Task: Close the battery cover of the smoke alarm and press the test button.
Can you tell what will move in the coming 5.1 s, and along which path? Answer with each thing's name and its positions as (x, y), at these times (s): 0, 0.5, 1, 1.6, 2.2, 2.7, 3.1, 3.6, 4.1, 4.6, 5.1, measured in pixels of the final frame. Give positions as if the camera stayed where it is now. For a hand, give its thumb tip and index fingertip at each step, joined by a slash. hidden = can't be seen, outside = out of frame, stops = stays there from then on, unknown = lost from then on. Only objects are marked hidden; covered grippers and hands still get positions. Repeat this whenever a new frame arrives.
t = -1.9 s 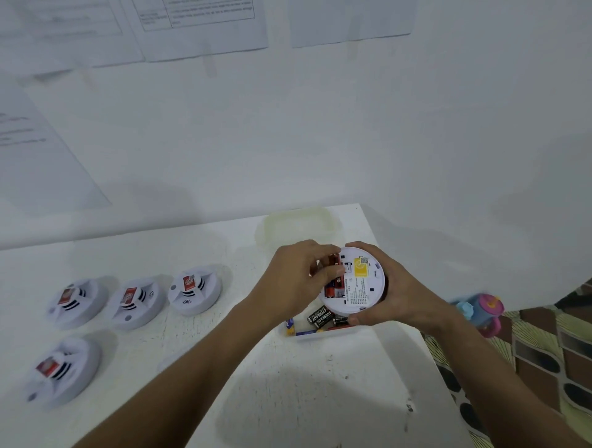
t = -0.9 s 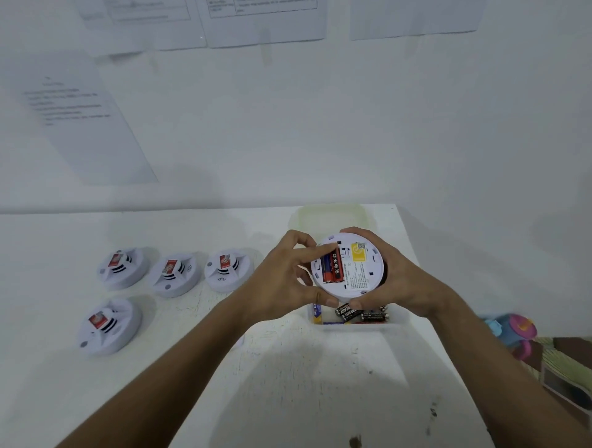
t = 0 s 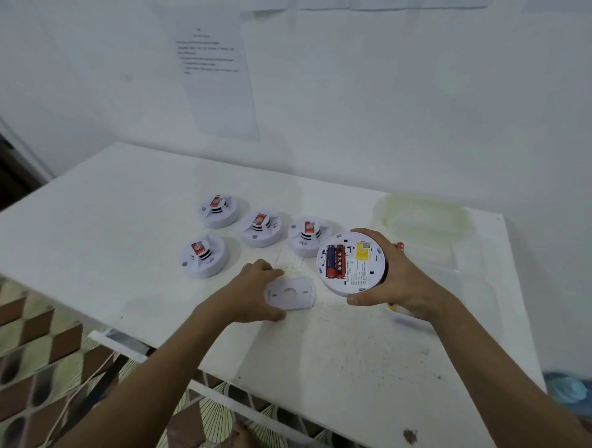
round white smoke alarm: (352, 264) (361, 260) (400, 260) (435, 259) (438, 267) (446, 258) (441, 255) (431, 241) (424, 258) (415, 253) (397, 257)
white battery cover plate: (290, 294) (292, 266) (404, 252) (449, 251) (451, 261) (460, 251) (457, 251) hidden hidden hidden hidden
left hand: (287, 314)/(283, 267) (294, 291)/(285, 261) (393, 276)/(395, 233) (430, 273)/(431, 226) (418, 285)/(437, 242) (417, 270)/(424, 232) (411, 262)/(419, 219) (420, 231)/(415, 220) (413, 282)/(426, 232) (405, 287)/(409, 219) (406, 280)/(397, 232)
right hand: (352, 305)/(346, 240) (361, 302)/(355, 236) (394, 304)/(388, 231) (427, 300)/(424, 230) (440, 311)/(423, 239) (440, 306)/(440, 227) (443, 272)/(443, 221) (455, 244)/(445, 222) (435, 300)/(443, 223) (420, 294)/(427, 228) (398, 291)/(410, 231)

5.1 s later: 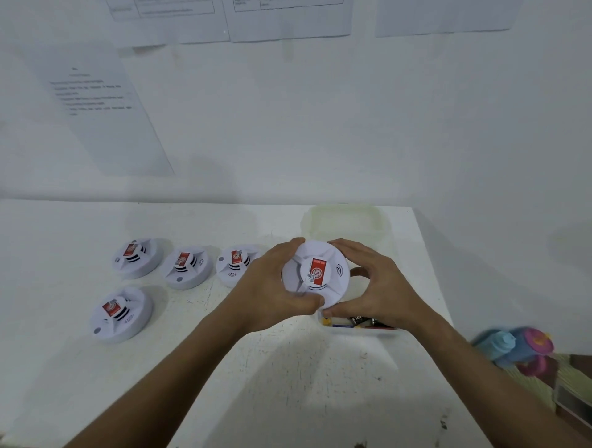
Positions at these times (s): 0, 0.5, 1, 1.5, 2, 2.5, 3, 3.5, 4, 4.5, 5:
round white smoke alarm: (315, 274) (281, 275) (213, 276) (199, 281) (209, 280) (203, 289) (195, 299) (189, 301) (182, 306) (189, 310) (198, 320)
left hand: (325, 296)/(312, 249) (291, 295)/(280, 250) (210, 297)/(213, 258) (191, 301)/(200, 251) (192, 316)/(208, 250) (184, 324)/(200, 260) (174, 336)/(193, 268) (172, 337)/(186, 269) (167, 341)/(177, 274) (174, 342)/(185, 279) (183, 344)/(192, 297)
right hand: (321, 308)/(323, 245) (286, 310)/(284, 247) (210, 312)/(220, 251) (192, 315)/(207, 258) (206, 315)/(215, 257) (201, 327)/(215, 262) (184, 336)/(208, 270) (178, 337)/(202, 270) (170, 341)/(194, 276) (186, 342)/(197, 280) (179, 352)/(205, 306)

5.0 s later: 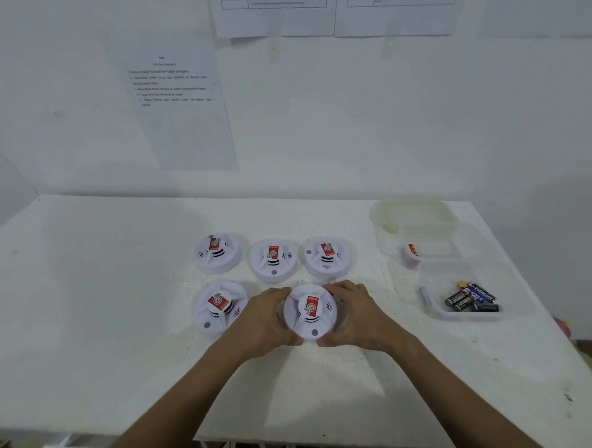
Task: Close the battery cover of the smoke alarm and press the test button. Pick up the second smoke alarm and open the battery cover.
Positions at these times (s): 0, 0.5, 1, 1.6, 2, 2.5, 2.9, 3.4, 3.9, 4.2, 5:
round white smoke alarm: (220, 308) (220, 308) (216, 308) (259, 280) (384, 248) (430, 261) (428, 257) (426, 266) (428, 264) (429, 271) (423, 272)
left hand: (302, 335)/(296, 289) (298, 328)/(296, 293) (206, 341)/(208, 293) (250, 309)/(243, 262) (364, 265)/(370, 244) (415, 228)/(409, 258) (433, 297)/(414, 202) (429, 301)/(422, 231) (419, 291)/(421, 224) (417, 293)/(429, 228) (424, 294)/(408, 254)
right hand: (313, 341)/(312, 298) (311, 337)/(320, 280) (228, 339)/(230, 292) (265, 312)/(269, 252) (397, 266)/(394, 212) (421, 297)/(442, 208) (420, 298)/(427, 220) (428, 316)/(423, 231) (432, 309)/(427, 224) (430, 318)/(419, 233) (414, 305)/(413, 236)

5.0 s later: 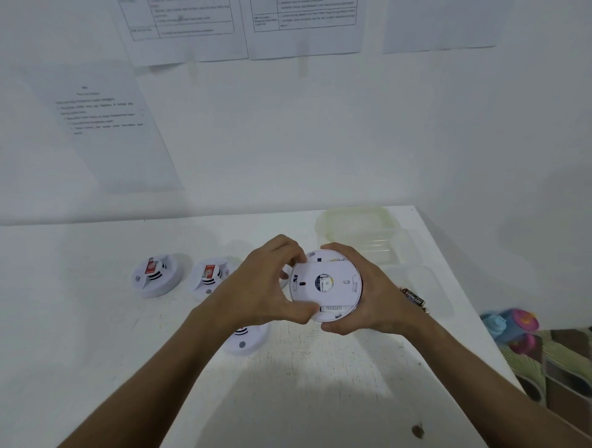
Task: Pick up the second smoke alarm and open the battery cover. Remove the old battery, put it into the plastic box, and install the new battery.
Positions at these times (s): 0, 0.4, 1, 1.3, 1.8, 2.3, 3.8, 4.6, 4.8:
round white smoke alarm: (326, 285) (333, 290) (345, 290) (356, 292) (401, 310) (412, 320) (418, 270) (428, 257) (428, 259)
white battery cover plate: (324, 284) (330, 288) (341, 286) (345, 285) (326, 340) (324, 347) stops
red AA battery: hidden hidden hidden hidden (380, 306) (393, 317) (400, 263) (356, 262) hidden
red and dark blue AA battery: hidden hidden hidden hidden (390, 307) (401, 318) (407, 269) (418, 255) (417, 257)
left hand: (318, 309)/(309, 269) (330, 317)/(312, 273) (343, 315)/(334, 271) (352, 317)/(331, 280) (334, 364)/(314, 339) (401, 334)/(397, 290) (406, 282)/(405, 271) (346, 248)/(351, 251) (379, 237)/(384, 232)
right hand: (321, 318)/(318, 249) (326, 323)/(329, 253) (339, 323)/(344, 257) (349, 328)/(354, 261) (402, 355)/(394, 278) (419, 367)/(400, 286) (417, 306)/(409, 247) (424, 293)/(424, 237) (425, 295)/(423, 237)

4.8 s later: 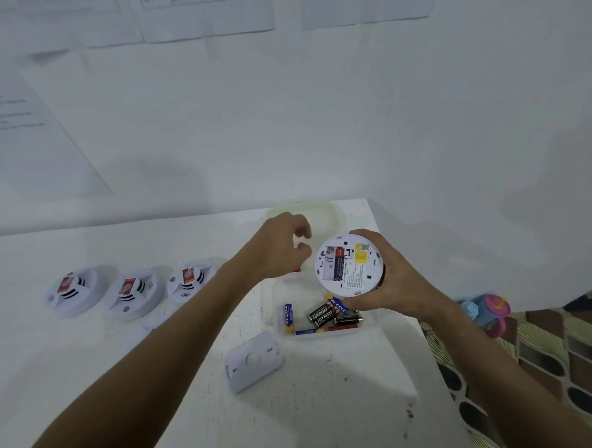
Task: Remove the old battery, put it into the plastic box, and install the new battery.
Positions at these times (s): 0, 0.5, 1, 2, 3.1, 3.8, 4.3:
round white smoke alarm: (350, 265) (348, 268) (350, 267) (380, 277) (359, 309) (341, 306) (344, 305)
red and dark blue AA battery: (339, 263) (337, 267) (338, 267) (305, 264) stops
blue and yellow AA battery: (289, 317) (289, 317) (289, 317) (289, 317) (292, 313) (316, 297) (320, 303)
left hand: (303, 241)/(310, 235) (337, 288)/(338, 247) (343, 291)/(337, 247) (312, 252)/(306, 249) (300, 313)/(295, 299) (321, 297)/(316, 294) (329, 321)/(312, 269)
right hand: (346, 306)/(344, 241) (345, 308)/(342, 243) (343, 305)/(343, 239) (373, 316)/(379, 251) (355, 355)/(355, 281) (333, 351)/(334, 272) (339, 349)/(335, 274)

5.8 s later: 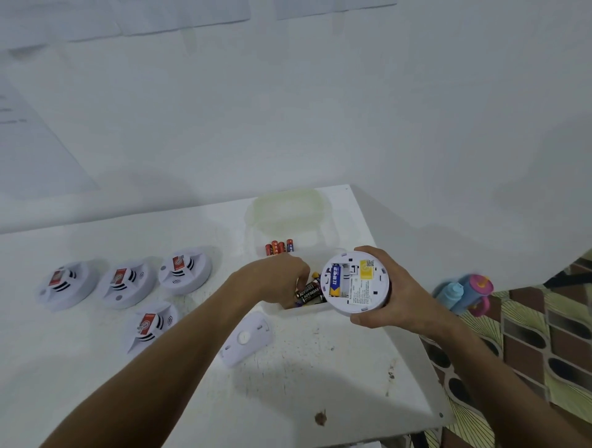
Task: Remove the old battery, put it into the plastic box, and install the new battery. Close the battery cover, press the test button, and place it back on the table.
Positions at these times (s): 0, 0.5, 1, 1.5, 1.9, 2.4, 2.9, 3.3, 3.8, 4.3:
round white smoke alarm: (355, 282) (345, 277) (325, 276) (279, 284) (287, 286) (298, 298) (293, 295) (286, 297) (283, 299) (279, 304)
white battery cover plate: (245, 338) (245, 338) (245, 338) (245, 338) (243, 339) (230, 313) (255, 286) (271, 290) (272, 294) (274, 301)
blue and yellow AA battery: (335, 279) (325, 275) (300, 270) (258, 287) (266, 285) (277, 297) (270, 303) hidden hidden hidden
blue and yellow AA battery: (300, 301) (303, 247) (308, 272) (259, 293) (268, 293) (281, 306) (274, 311) hidden hidden hidden
left hand: (291, 300)/(299, 286) (306, 258)/(316, 238) (320, 284)/(315, 247) (271, 321)/(267, 268) (241, 358)/(229, 309) (238, 337)/(223, 310) (260, 307)/(246, 276) (274, 321)/(271, 271) (281, 323)/(276, 270) (279, 324)/(271, 271)
right hand: (353, 320)/(351, 257) (342, 317)/(341, 254) (322, 316)/(316, 248) (276, 325)/(269, 257) (289, 332)/(277, 262) (304, 344)/(289, 273) (294, 339)/(280, 264) (287, 341)/(271, 263) (284, 343)/(267, 266) (280, 346)/(264, 270)

